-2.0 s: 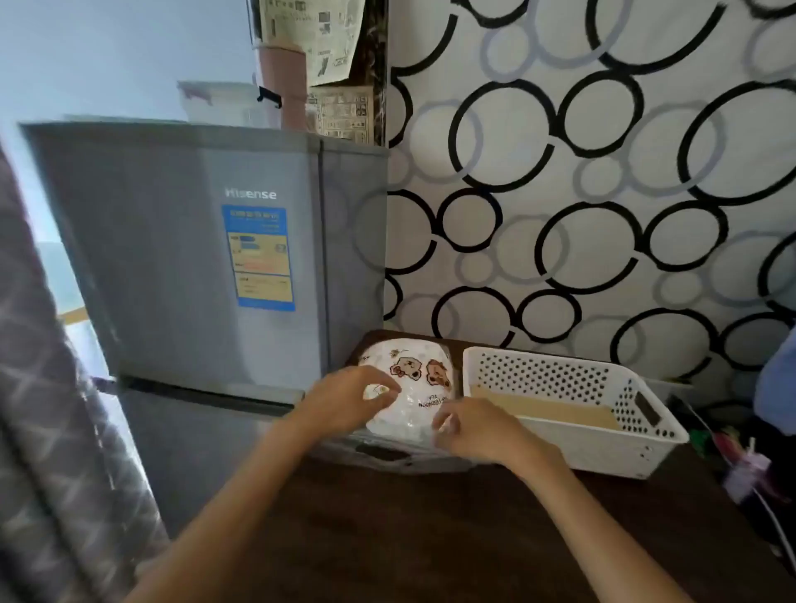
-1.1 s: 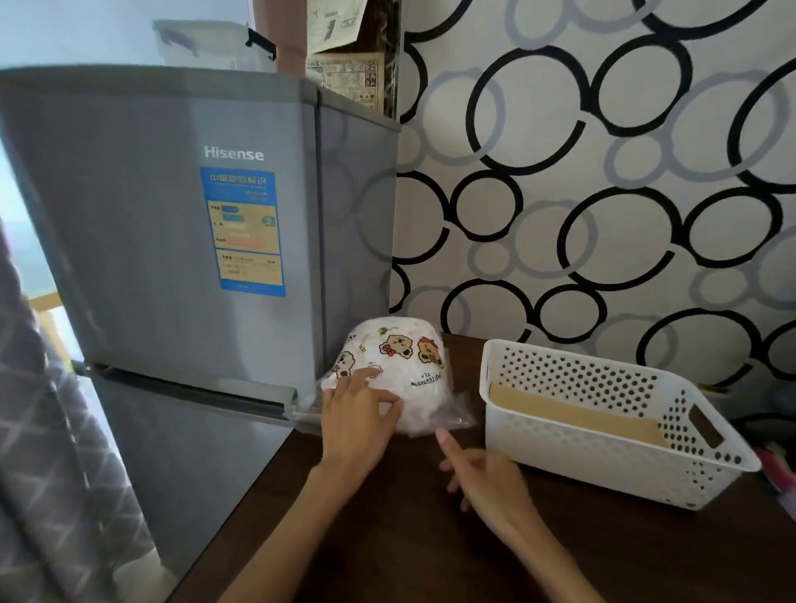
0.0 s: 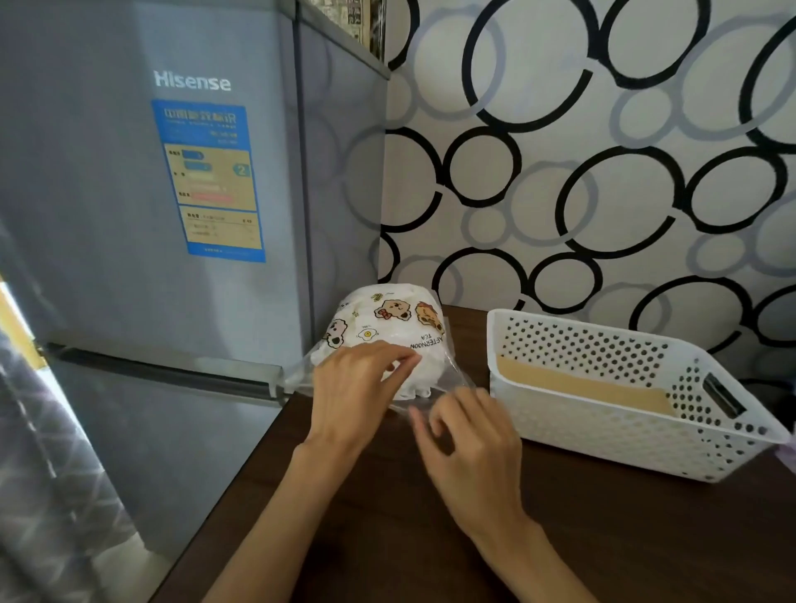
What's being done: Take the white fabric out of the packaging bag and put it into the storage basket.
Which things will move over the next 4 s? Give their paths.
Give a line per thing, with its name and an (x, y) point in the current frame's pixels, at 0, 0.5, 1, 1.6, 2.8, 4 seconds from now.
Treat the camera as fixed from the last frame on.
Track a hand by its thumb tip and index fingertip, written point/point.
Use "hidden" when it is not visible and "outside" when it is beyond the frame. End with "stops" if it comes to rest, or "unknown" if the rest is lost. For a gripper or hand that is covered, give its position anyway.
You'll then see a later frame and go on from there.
white glove: hidden hidden hidden (412, 365) (425, 366) (538, 340)
left hand: (419, 360)/(413, 352) (348, 381)/(305, 319) (365, 337)/(364, 331) (372, 377)/(402, 384) (381, 350)/(400, 337) (533, 302)/(534, 314)
right hand: (412, 412)/(432, 418) (414, 322)/(417, 317) (418, 357)/(413, 339) (392, 409)/(392, 398) (474, 328)/(461, 318) (595, 294)/(576, 295)

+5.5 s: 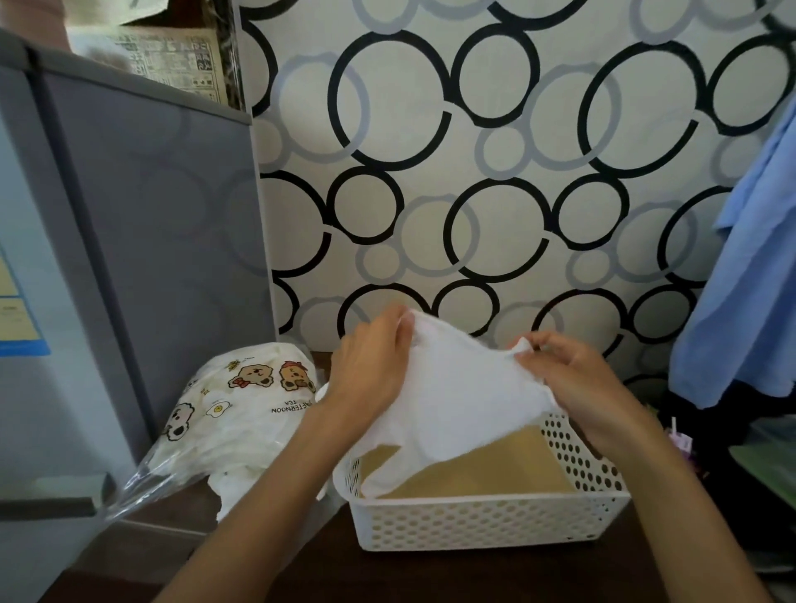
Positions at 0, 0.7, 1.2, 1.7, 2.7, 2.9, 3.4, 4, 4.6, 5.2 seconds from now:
white glove: (454, 398) (470, 462) (447, 446) (384, 495) stops
white glove: hidden hidden hidden (228, 501) (246, 489) (235, 481) (285, 476) (391, 412) (460, 363) (440, 349)
left hand: (409, 312)/(407, 325) (443, 477)/(450, 426) (413, 416)/(429, 379) (236, 451)/(231, 452) (220, 437)/(216, 449) (188, 433)/(199, 463) (290, 415)/(272, 409) (365, 351)/(377, 378) (386, 303)/(400, 310) (374, 258)/(387, 260)
right hand: (515, 350)/(503, 343) (508, 445)/(490, 411) (491, 458)/(480, 415) (253, 509)/(239, 479) (250, 403)/(252, 420) (274, 466)/(274, 415) (329, 424)/(306, 422) (461, 301)/(443, 316) (546, 255)/(527, 259) (515, 293)/(503, 305)

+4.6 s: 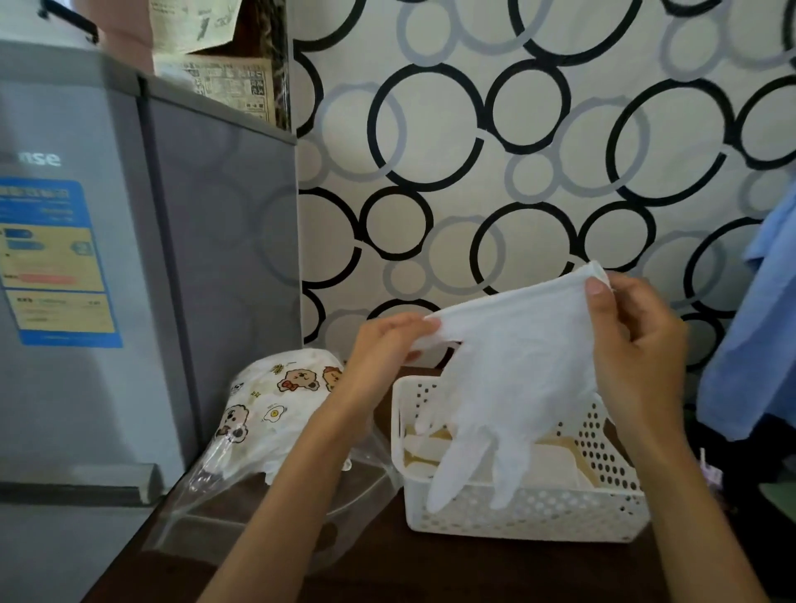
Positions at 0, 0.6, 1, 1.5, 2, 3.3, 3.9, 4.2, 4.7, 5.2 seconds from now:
clear plastic bag with cartoon bears: (271, 429) (271, 429) (271, 429) (271, 429) (271, 429) (289, 415) (274, 411) stops
white glove: (512, 373) (524, 359) (522, 436) (533, 452) (531, 456) (415, 477) stops
white glove: hidden hidden hidden hidden hidden hidden (298, 441) (302, 446) (308, 426) (336, 405)
left hand: (438, 315)/(451, 321) (431, 272)/(440, 275) (468, 384)/(466, 384) (475, 452)/(462, 434) (461, 443)/(461, 439) (301, 364)/(296, 377) (292, 415)/(306, 392) (290, 432)/(316, 415) (328, 400)/(316, 415) (327, 450)/(323, 412)
right hand: (596, 276)/(578, 279) (561, 311)/(547, 322) (563, 403)/(557, 412) (564, 448)/(565, 409) (568, 452)/(551, 424) (316, 429)/(325, 401) (301, 447)/(301, 446) (325, 419)/(322, 419) (315, 393)/(352, 372) (351, 376)/(341, 383)

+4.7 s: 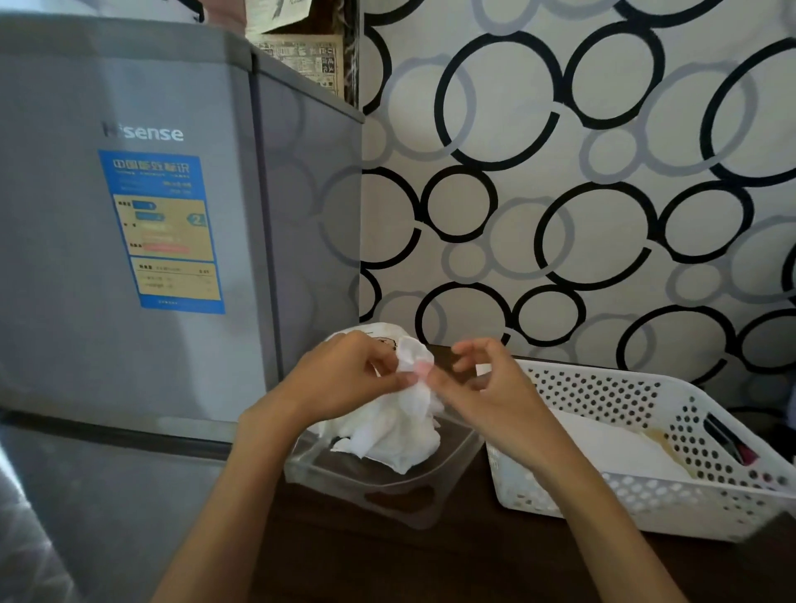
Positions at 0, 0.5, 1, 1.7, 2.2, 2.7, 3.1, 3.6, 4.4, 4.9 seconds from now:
white glove: (404, 398) (425, 382) (467, 377) (519, 360) (507, 381) (574, 426) (632, 427) (664, 440) (697, 377) (651, 330)
left hand: (420, 375)/(410, 388) (415, 423)/(408, 386) (400, 429)/(411, 393) (424, 437)/(425, 387) (440, 451)/(440, 376) (405, 443)/(409, 438) (382, 466)/(382, 441) (551, 366)/(553, 365) (543, 305)/(552, 314) (522, 267)/(525, 273)
right hand: (417, 366)/(445, 348) (448, 351)/(438, 358) (519, 347)/(510, 340) (537, 316)/(548, 315) (516, 343)/(518, 337) (550, 346)/(555, 348) (588, 330)/(574, 331) (613, 345)/(577, 336) (711, 320)/(705, 322) (659, 321)/(647, 314)

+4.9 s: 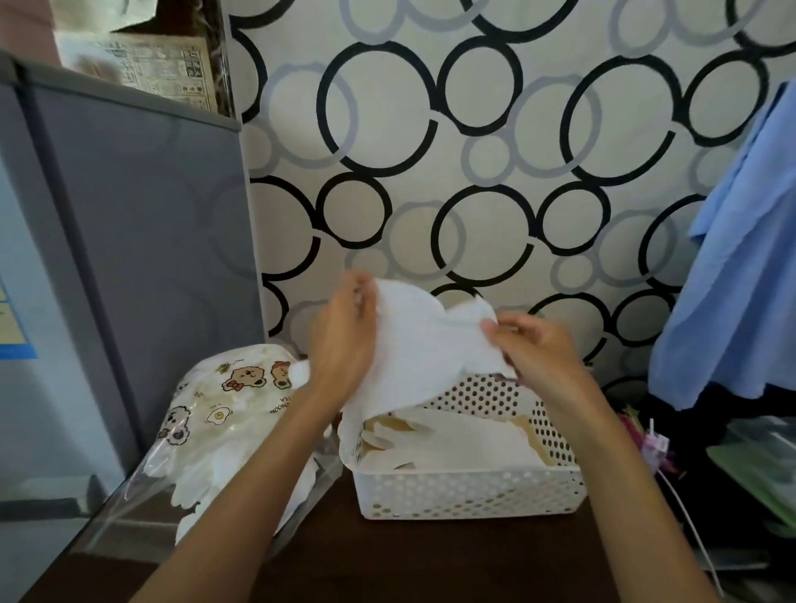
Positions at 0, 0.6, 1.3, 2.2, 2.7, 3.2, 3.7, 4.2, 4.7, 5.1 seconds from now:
white glove: (413, 348) (455, 439) (433, 442) (447, 464) stops
white glove: hidden hidden hidden (203, 524) (207, 498) (220, 495) (176, 504) (179, 519) (225, 455) (321, 416)
left hand: (366, 280)/(374, 284) (444, 414)/(451, 389) (356, 393)/(367, 374) (251, 477)/(241, 439) (222, 477)/(228, 450) (265, 534)/(257, 463) (222, 469)/(212, 494) (224, 457)/(225, 440) (261, 376)/(261, 397) (291, 357)/(321, 371)
right hand: (483, 324)/(474, 318) (527, 413)/(521, 385) (469, 431)/(460, 401) (245, 476)/(260, 481) (293, 410)/(297, 410) (278, 409)/(299, 416) (228, 487)/(238, 472) (273, 431)/(264, 438) (267, 400)/(291, 402) (395, 347)/(383, 347)

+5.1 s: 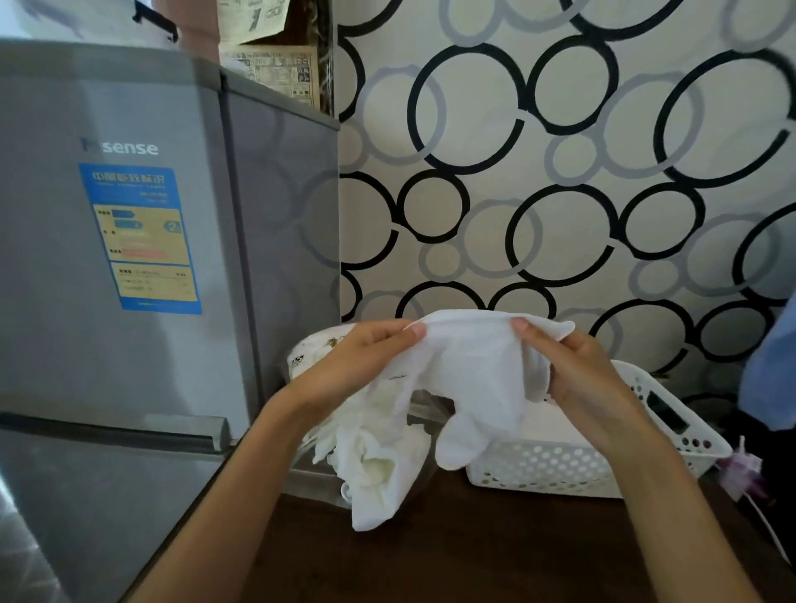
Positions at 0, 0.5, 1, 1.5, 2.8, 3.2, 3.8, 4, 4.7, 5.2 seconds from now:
white glove: (470, 370) (571, 361) (562, 332) (547, 416) (536, 422) (569, 432) stops
white glove: (383, 479) (383, 479) (383, 479) (383, 479) (383, 479) (383, 479) (406, 415) (410, 439) (375, 440) (397, 433)
left hand: (422, 326)/(442, 342) (509, 325)/(522, 346) (484, 271)/(492, 298) (512, 371)/(500, 371) (504, 426)/(506, 426) (361, 431)/(365, 420) (366, 428)/(370, 390) (370, 443)/(384, 386) (360, 396)/(360, 373) (405, 465)/(380, 422)
right hand: (514, 325)/(499, 325) (622, 288)/(611, 313) (616, 283)/(593, 301) (597, 386)/(597, 399) (564, 451)/(541, 438) (402, 431)/(412, 424) (437, 370)/(429, 377) (430, 378)/(428, 383) (389, 425)/(390, 421) (400, 408)/(408, 413)

